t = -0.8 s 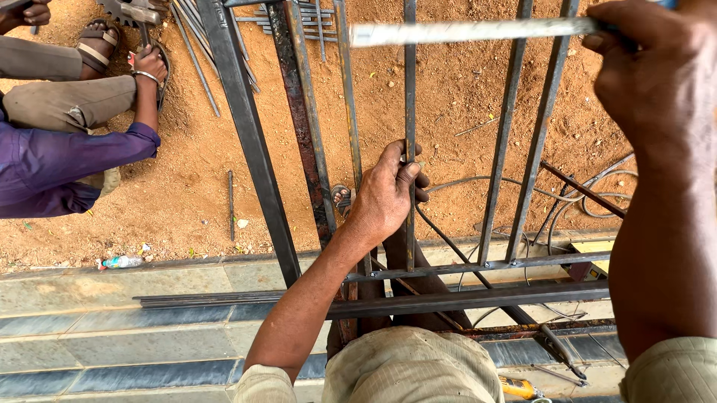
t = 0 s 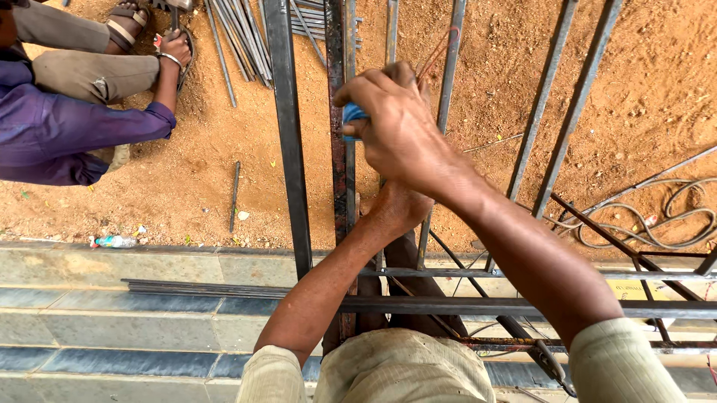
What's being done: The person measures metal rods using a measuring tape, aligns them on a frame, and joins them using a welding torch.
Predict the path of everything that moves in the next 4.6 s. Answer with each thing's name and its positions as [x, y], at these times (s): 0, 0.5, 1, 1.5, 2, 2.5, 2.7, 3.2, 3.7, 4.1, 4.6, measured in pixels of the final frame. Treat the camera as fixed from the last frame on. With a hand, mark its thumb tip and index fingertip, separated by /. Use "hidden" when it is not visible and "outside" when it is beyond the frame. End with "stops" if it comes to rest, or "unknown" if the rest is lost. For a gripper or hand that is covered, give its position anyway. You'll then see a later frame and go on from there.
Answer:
blue tape measure: [354, 119] [371, 108] stops
square metal rod: [444, 112] [442, 134] [444, 133] [444, 134] [444, 136] [443, 137] [441, 137] [422, 143] [434, 158] [437, 141] [442, 130]
black welding electrode holder: [546, 360] [546, 360] [546, 360] [546, 360] [546, 360] [546, 360] [546, 360] [546, 360] [546, 360] [655, 367] [694, 196]
left hand: [437, 177]/[437, 170] [445, 163]/[446, 158] [446, 163]/[448, 156] [446, 164]/[450, 157] [446, 164]/[450, 158] [446, 165]/[449, 160] [444, 165]/[447, 158] [430, 155]/[434, 150] [439, 153]/[445, 144] [444, 147]/[447, 137] [447, 148]/[445, 143]
right hand: [346, 123]/[343, 99] outside/[483, 5] [466, 1]/[461, 10] outside/[461, 8] [467, 1]/[460, 14] outside/[456, 10] outside/[495, 0] [467, 319]/[467, 317] [550, 327]/[537, 330] [611, 355]/[660, 350] [612, 197]/[677, 105]

